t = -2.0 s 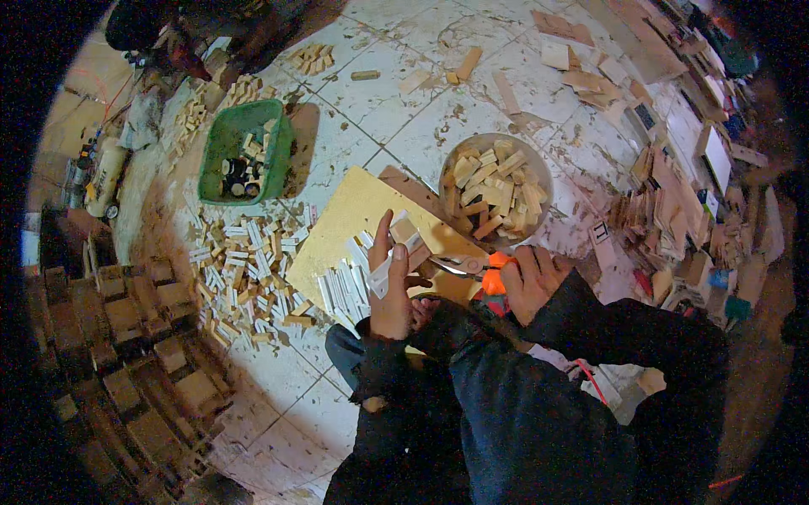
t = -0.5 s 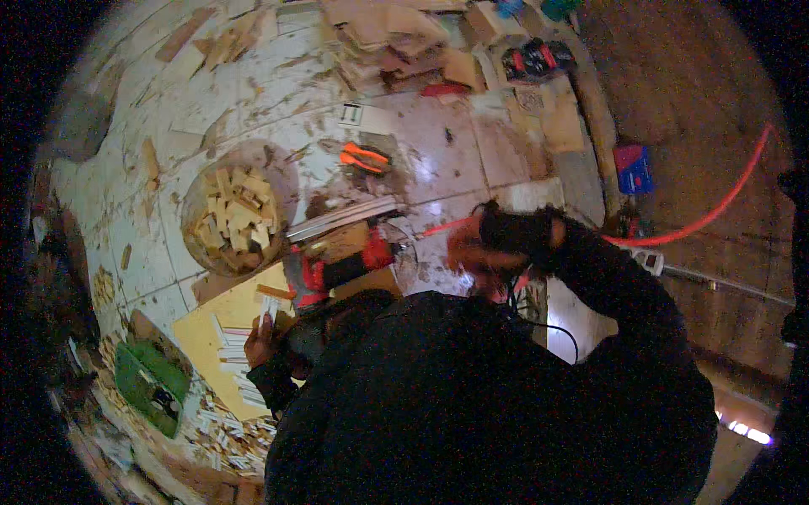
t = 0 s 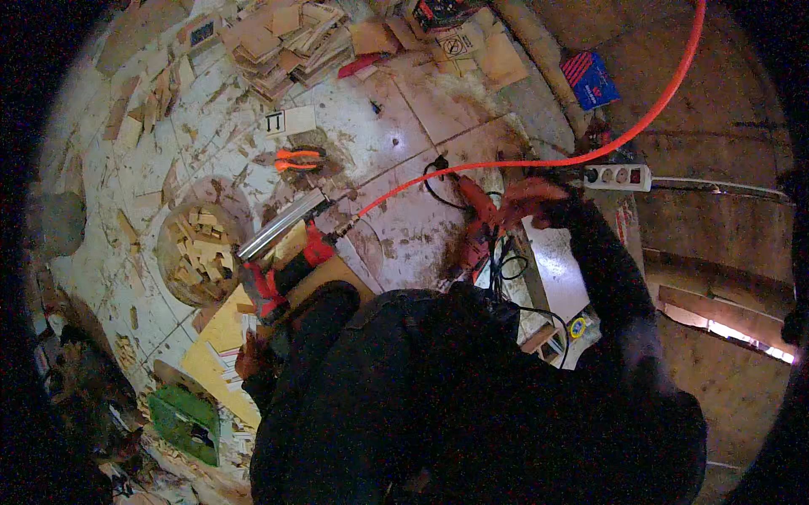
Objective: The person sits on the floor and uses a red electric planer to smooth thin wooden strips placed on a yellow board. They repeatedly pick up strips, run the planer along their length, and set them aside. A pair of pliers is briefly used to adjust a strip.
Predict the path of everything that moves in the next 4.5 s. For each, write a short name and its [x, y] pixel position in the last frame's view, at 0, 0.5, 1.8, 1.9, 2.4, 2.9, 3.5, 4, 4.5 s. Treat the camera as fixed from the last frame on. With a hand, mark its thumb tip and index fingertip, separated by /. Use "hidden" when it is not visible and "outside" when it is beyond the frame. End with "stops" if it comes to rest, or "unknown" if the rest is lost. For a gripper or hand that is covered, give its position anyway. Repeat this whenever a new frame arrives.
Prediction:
black and orange hammer: hidden hidden [508, 227] [506, 223] [193, 182] [205, 287] [223, 311] [214, 286] [220, 205]
left hand: [258, 316]/[247, 308] [258, 265]/[245, 254] [269, 267]/[252, 259] [266, 287]/[251, 281] [261, 330]/[269, 330] [245, 323]/[251, 319] stops
right hand: [513, 212]/[501, 219] [455, 253]/[463, 258] [512, 187]/[524, 184] [513, 177]/[525, 174] [418, 105]/[415, 105] [266, 259]/[269, 253] [275, 265]/[261, 254] [289, 259]/[269, 249] [278, 179]/[276, 164]

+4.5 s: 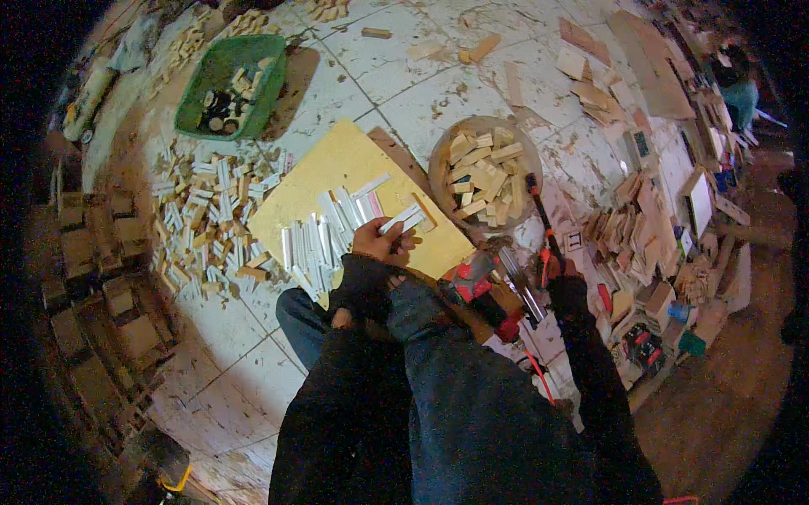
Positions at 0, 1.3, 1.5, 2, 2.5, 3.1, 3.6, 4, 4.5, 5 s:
red and black nail gun: [484, 288] [487, 281] [518, 257] [481, 234] [520, 231] [492, 297] [479, 301] [477, 309] stops
wood block with two white strips attached: [411, 217] [420, 224] [429, 225] [435, 229] [435, 227] [327, 243] hidden hidden hidden hidden
thin white strip: [370, 186] [370, 186] [370, 186] [370, 186] [370, 186] [370, 186] [376, 181] [368, 179] [388, 226] [411, 223]
left hand: [401, 224]/[403, 225] [410, 238]/[408, 240] [421, 239]/[421, 244] [424, 240]/[422, 246] [426, 240]/[426, 245] [300, 239]/[303, 234] [360, 205]/[355, 186] [361, 199]/[359, 187] [387, 232]/[385, 226] [408, 230]/[410, 223]
right hand: [546, 264]/[555, 258] [496, 274]/[487, 262] [501, 274]/[499, 243] [470, 255]/[449, 226] [505, 258]/[497, 223] [489, 310]/[496, 278] [484, 318]/[485, 294] [493, 188]/[506, 183] [428, 225]/[431, 206] [442, 240]/[440, 205]

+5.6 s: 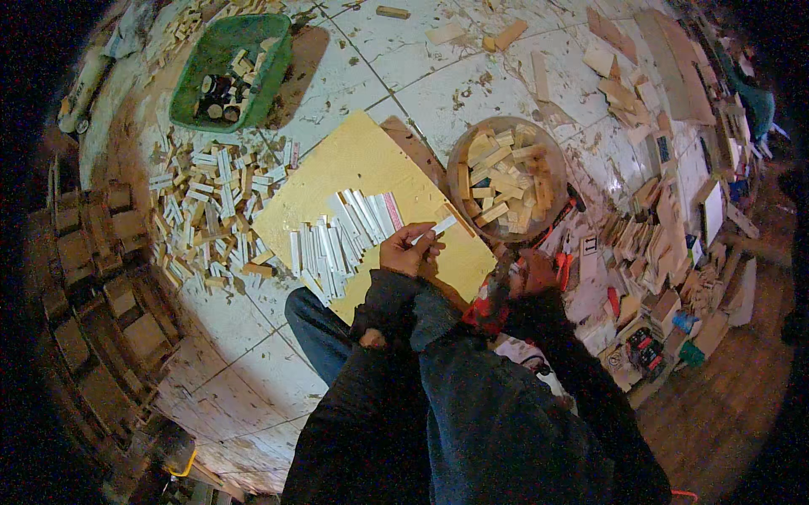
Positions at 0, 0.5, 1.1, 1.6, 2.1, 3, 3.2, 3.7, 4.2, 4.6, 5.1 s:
red and black nail gun: [496, 300] [511, 297] [504, 240] [497, 238] [546, 283] [541, 280] [542, 277] [524, 256] [505, 246] [525, 243] [510, 302]
thin white strip: hidden hidden hidden hidden hidden [367, 239] [355, 238] [450, 238] [450, 238] [450, 235] hidden
left hand: [431, 232]/[434, 229] [436, 235]/[441, 241] [438, 235]/[443, 245] [438, 234]/[443, 242] [404, 227]/[395, 224] [355, 247]/[346, 244] [353, 249]/[351, 245] [439, 248]/[435, 253] [442, 246]/[432, 255] [440, 247]/[432, 253] [352, 242]/[339, 232]
right hand: [506, 272]/[510, 257] [502, 310]/[502, 286] [472, 247]/[460, 219] [477, 253]/[464, 227] [518, 279]/[512, 256] [524, 286]/[517, 265] [522, 282]/[515, 260] [511, 271]/[505, 246] [487, 256]/[479, 228] [493, 248]/[486, 219] [500, 317]/[510, 287]

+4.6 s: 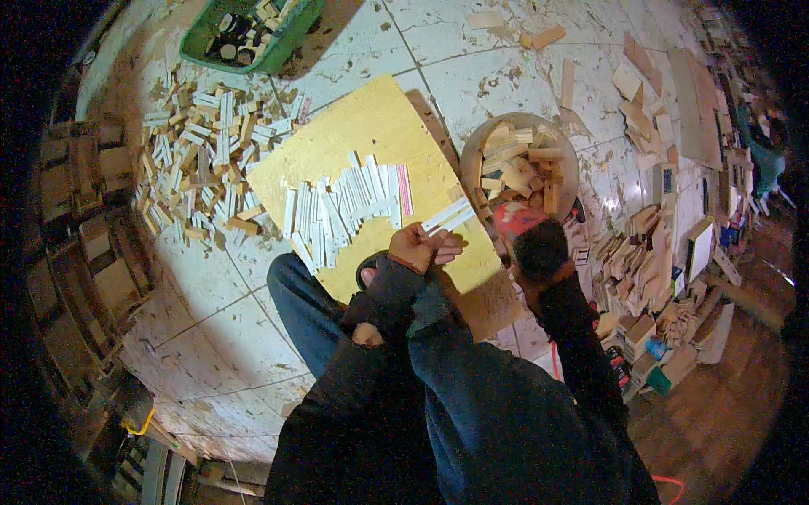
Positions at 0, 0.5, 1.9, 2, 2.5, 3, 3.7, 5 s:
red and black nail gun: [531, 242] [502, 298] [482, 305] [498, 292] [515, 289] [509, 241] [532, 252] [531, 268]
left hand: [442, 231]/[432, 236] [352, 210]/[340, 197] [425, 224]/[431, 222] [429, 223]/[433, 222] [429, 224]/[435, 226] [434, 224]/[438, 227] [432, 213]/[425, 209] [402, 226]/[407, 218]
right hand: [498, 242]/[495, 212] [489, 312]/[503, 283] [480, 246]/[491, 230] [510, 289]/[520, 265] [513, 322]/[524, 286] [495, 278]/[499, 250] [511, 267]/[506, 242] [511, 295]/[514, 258]

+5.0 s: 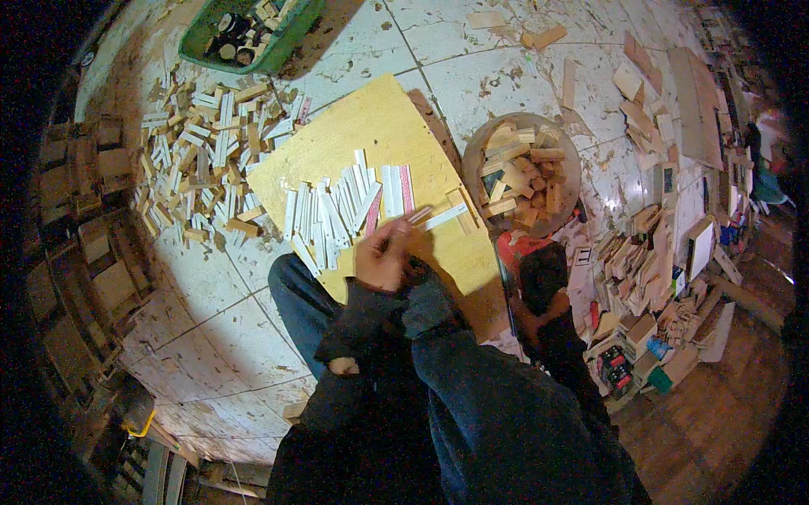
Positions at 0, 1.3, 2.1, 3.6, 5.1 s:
red and black nail gun: [533, 269] [527, 277] [492, 295] [488, 297] [500, 297]
small wood block: [463, 211] [444, 205] hidden hidden hidden
thin white strip: [445, 216] [424, 208] hidden hidden hidden
thin white strip: hidden hidden [302, 233] [380, 209] [437, 219]
left hand: [405, 227]/[410, 219] [419, 227]/[412, 224] [315, 245]/[299, 237] [379, 230]/[376, 219] [421, 228]/[425, 225]
right hand: [514, 296]/[517, 259] [514, 310]/[520, 277] [500, 312]/[507, 277] [512, 213]/[521, 215] [506, 314]/[507, 287]

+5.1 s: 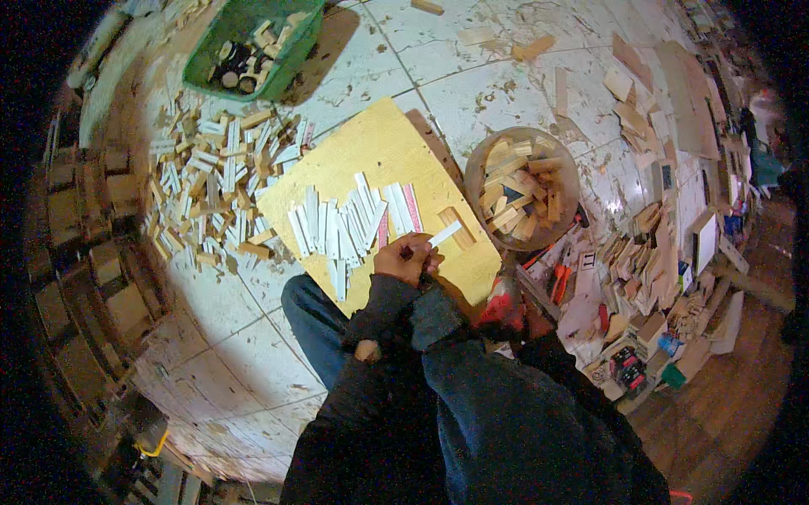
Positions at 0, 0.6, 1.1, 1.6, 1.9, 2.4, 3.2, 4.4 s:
red and black nail gun: [508, 307] [517, 248] [507, 241] [557, 285] [550, 288] [544, 289] [528, 269] [525, 252]
thin white strip: hidden hidden hidden [340, 272] [342, 270] [344, 262] [455, 239] [457, 239]
left hand: [427, 244]/[431, 241] [429, 244]/[434, 241] [430, 243]/[433, 241] [350, 276]/[331, 270] [346, 286]/[336, 273] [342, 273]/[338, 258] [448, 248]/[427, 246] [451, 245]/[432, 247]
right hand: [514, 322]/[514, 296] [506, 288]/[502, 256] [504, 282]/[493, 251] [544, 316]/[550, 298] [536, 323]/[540, 312] [530, 321]/[532, 303] [518, 303]/[520, 272] [512, 291]/[514, 269]

